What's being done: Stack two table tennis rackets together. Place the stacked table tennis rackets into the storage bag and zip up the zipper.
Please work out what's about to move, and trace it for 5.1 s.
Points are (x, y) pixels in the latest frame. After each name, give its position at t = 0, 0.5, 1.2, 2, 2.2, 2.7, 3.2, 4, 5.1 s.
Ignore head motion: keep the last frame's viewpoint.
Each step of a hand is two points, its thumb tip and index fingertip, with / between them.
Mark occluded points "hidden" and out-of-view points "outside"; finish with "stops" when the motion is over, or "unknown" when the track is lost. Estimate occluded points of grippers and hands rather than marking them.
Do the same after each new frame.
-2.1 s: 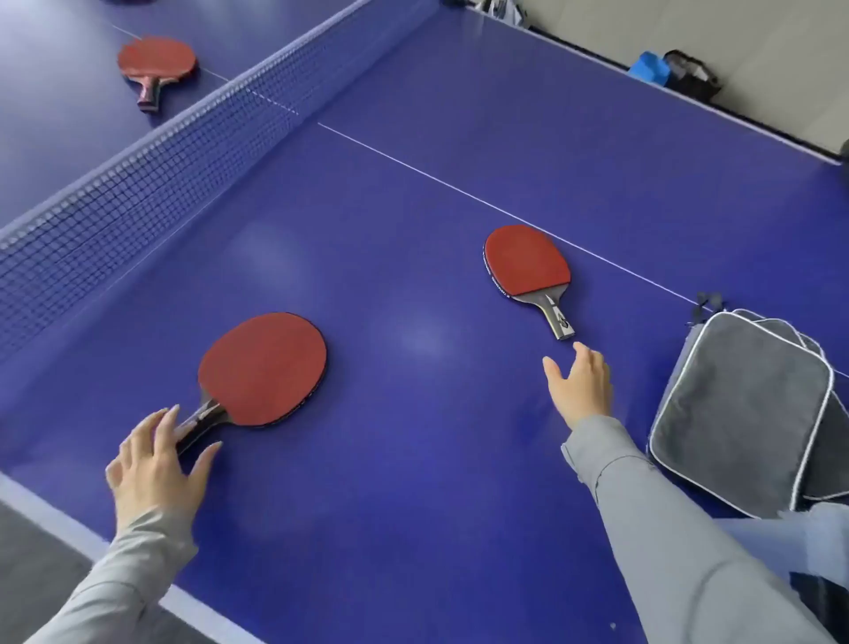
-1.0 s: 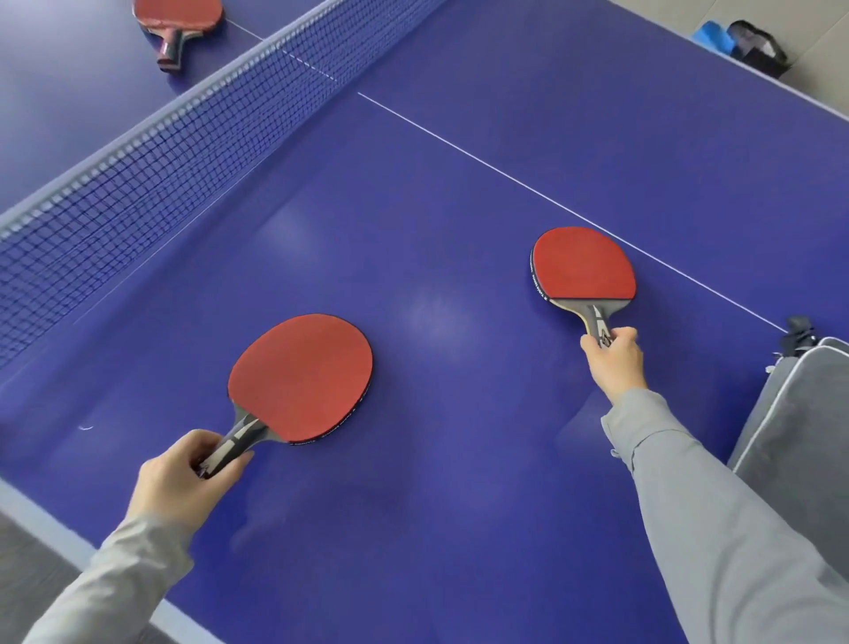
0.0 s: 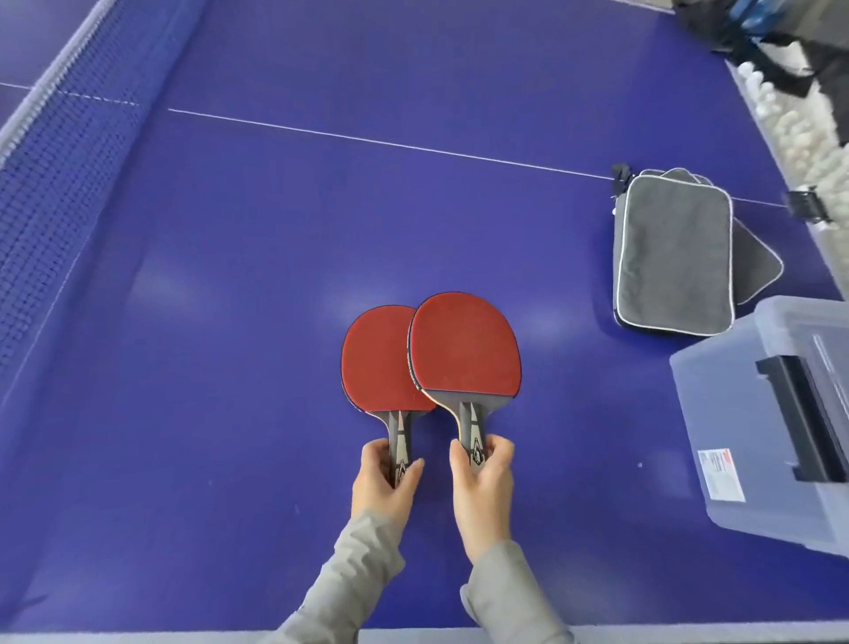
red table tennis racket: (385, 368) (371, 374) (373, 375) (272, 385) (148, 396) (115, 409) stops
red table tennis racket: (466, 355) (413, 370) (408, 369) (283, 379) (159, 387) (108, 402) stops
left hand: (419, 460)/(401, 448) (405, 488)/(404, 448) (395, 440)/(411, 453) (292, 466)/(291, 473) (178, 479)/(173, 485) (95, 490)/(98, 491) (94, 492)/(93, 503) (133, 539)/(43, 523) (740, 486)/(692, 401)
right hand: (455, 442)/(475, 443) (404, 447)/(422, 449) (400, 458)/(419, 443) (446, 478)/(467, 427) (444, 480)/(465, 428) (444, 480)/(465, 428) (445, 479)/(465, 427) (447, 475)/(468, 424) outside

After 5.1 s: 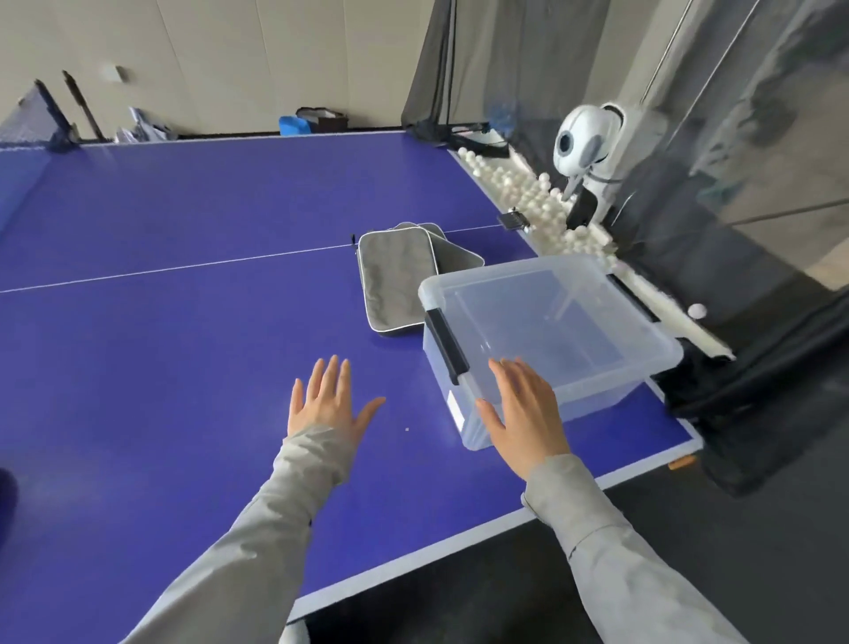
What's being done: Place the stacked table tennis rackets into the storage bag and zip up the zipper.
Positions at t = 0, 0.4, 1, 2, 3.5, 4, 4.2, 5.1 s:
gray zippered racket bag: (397, 277) (397, 277) (397, 277) (415, 227) (61, 405) (68, 393) (61, 380) (132, 402)
left hand: (378, 394)/(341, 354) (417, 335)/(373, 309) (434, 268)/(418, 288) (422, 267)/(414, 283) (105, 377)/(99, 339) (20, 356)/outside outside (42, 395)/(72, 422)
right hand: (482, 398)/(493, 362) (519, 335)/(525, 306) (469, 254)/(476, 243) (427, 202)/(437, 199) (92, 319)/(85, 319) (198, 338)/(190, 342) (193, 375)/(178, 381) (204, 353)/(189, 368)

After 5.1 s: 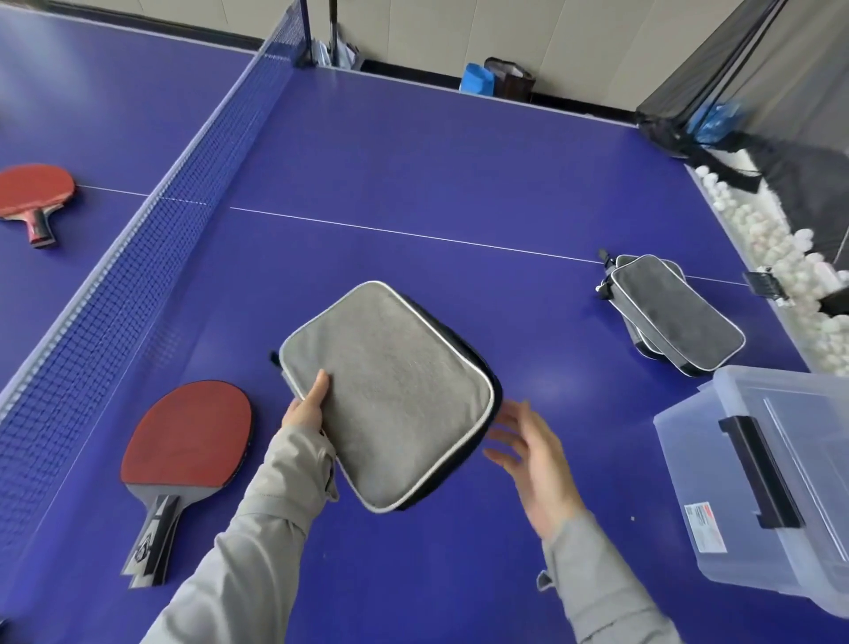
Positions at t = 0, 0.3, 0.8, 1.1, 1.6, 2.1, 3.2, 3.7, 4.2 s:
red table tennis racket: (184, 451) (184, 451) (184, 451) (184, 451) (184, 451) (184, 451) (184, 451) (226, 444) (455, 449)
red table tennis racket: (183, 444) (183, 444) (183, 444) (183, 444) (183, 444) (183, 444) (183, 444) (226, 437) (453, 442)
gray zippered racket bag: (390, 394) (417, 421) (427, 423) (429, 431) (416, 456) (415, 481) stops
left hand: (331, 369)/(333, 393) (364, 382)/(342, 389) (446, 410)/(427, 378) (427, 422)/(426, 387) (295, 474)/(288, 426) (312, 485)/(284, 439) (185, 521)/(169, 538) (215, 522)/(205, 540) (450, 518)/(429, 514)
right hand: (521, 402)/(491, 406) (478, 407)/(448, 403) (429, 471)/(434, 418) (433, 475)/(437, 426) (532, 492)/(536, 465) (517, 531)/(539, 487) (519, 541)/(541, 494) (531, 537)/(542, 492) (530, 540)/(542, 498)

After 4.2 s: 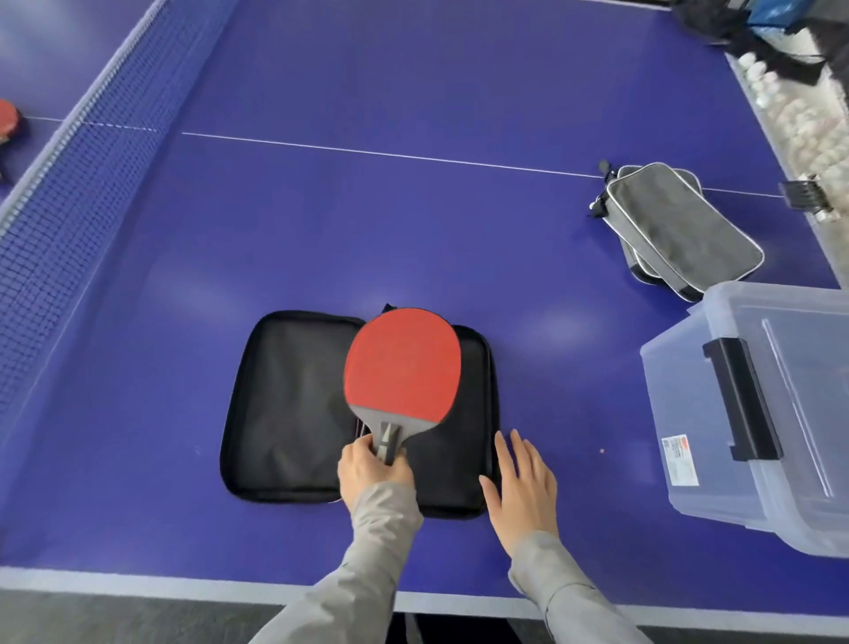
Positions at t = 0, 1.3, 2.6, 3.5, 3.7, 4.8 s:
red table tennis racket: (401, 378) (433, 395) (433, 395) (433, 395) hidden hidden
red table tennis racket: (401, 372) (440, 390) (440, 390) (440, 390) hidden hidden
gray zippered racket bag: (356, 414) (356, 414) (365, 413) (384, 410) (422, 407) (448, 419)
left hand: (398, 448)/(378, 444) (342, 499)/(338, 474) (410, 520)/(393, 494) (314, 498)/(297, 434) (427, 533)/(453, 463) (425, 406)/(405, 397)
right hand: (484, 470)/(502, 429) (464, 500)/(483, 446) (441, 528)/(460, 509) (487, 479)/(503, 442) (496, 426)/(484, 417) (502, 424)/(507, 392)

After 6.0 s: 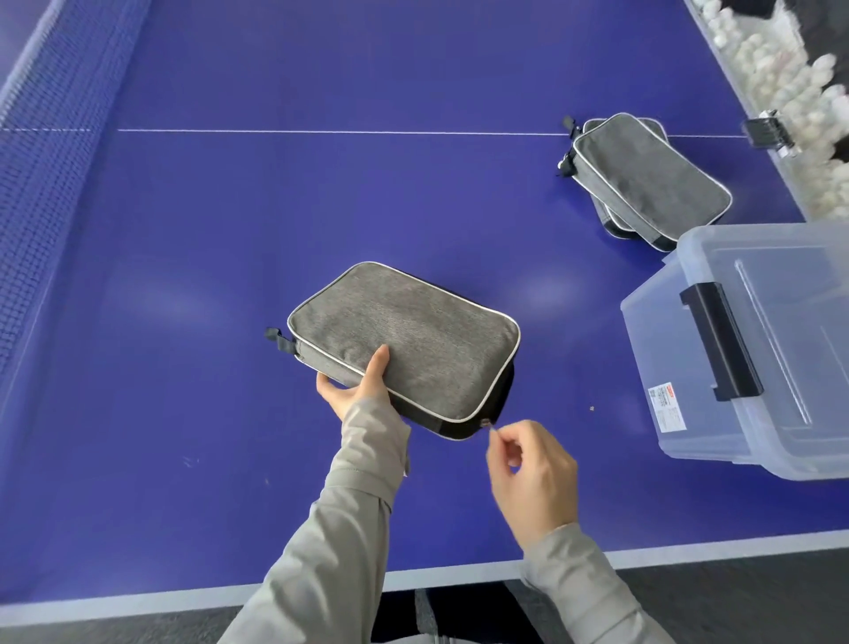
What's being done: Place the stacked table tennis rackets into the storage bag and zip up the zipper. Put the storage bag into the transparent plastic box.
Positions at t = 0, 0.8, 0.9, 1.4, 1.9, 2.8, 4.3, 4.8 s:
gray zippered racket bag: (405, 345) (416, 380) (408, 393) (326, 435) (219, 438) (104, 454) (146, 403) (146, 403)
left hand: (385, 346)/(331, 363) (379, 380)/(348, 323) (371, 394)/(347, 325) (328, 436)/(334, 340) (181, 435)/(161, 372) (48, 448)/(32, 431) (700, 465)/(655, 384) (755, 342)/(689, 290)
right hand: (498, 429)/(502, 448) (499, 348)/(498, 346) (501, 327)/(498, 323) (382, 312)/(375, 313) (370, 382)/(382, 344) (381, 455)/(409, 392) (823, 514)/outside outside

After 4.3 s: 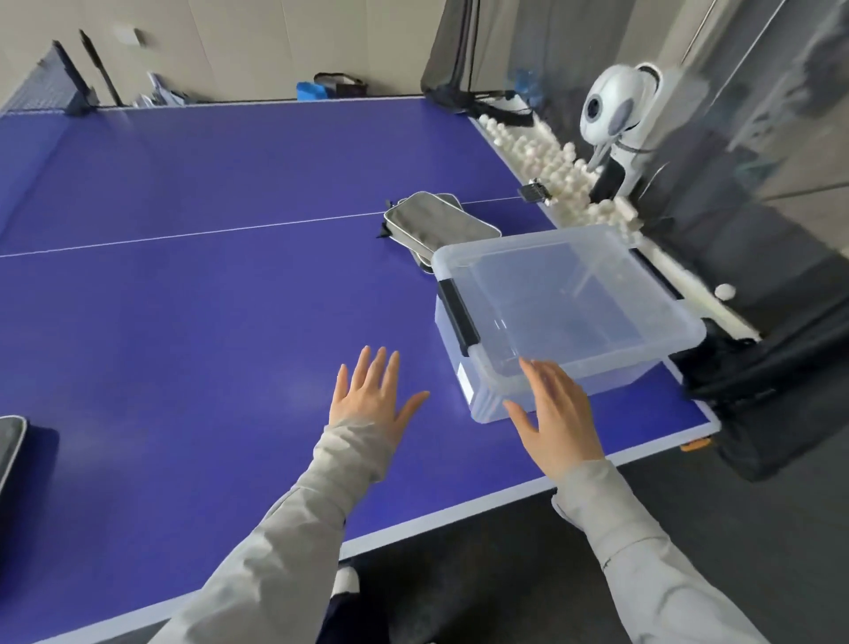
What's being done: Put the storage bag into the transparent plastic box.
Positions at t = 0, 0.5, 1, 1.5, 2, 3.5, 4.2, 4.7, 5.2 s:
transparent plastic box lid: (566, 300) (566, 300) (545, 329) (535, 324) (537, 321) (397, 233) (281, 254) (285, 265) (282, 262)
left hand: (421, 388)/(392, 343) (474, 309)/(434, 286) (490, 313)/(465, 308) (490, 316)/(468, 314) (485, 317)/(457, 321) (329, 266)/(261, 236) (224, 284)/(185, 278) (235, 297)/(203, 290) (237, 357)/(194, 336)
right hand: (509, 403)/(523, 361) (620, 315)/(634, 287) (638, 277)/(647, 274) (638, 281)/(635, 278) (642, 278)/(637, 277) (479, 225)/(502, 202) (341, 258)/(374, 243) (345, 277)/(375, 262) (343, 327)/(368, 294)

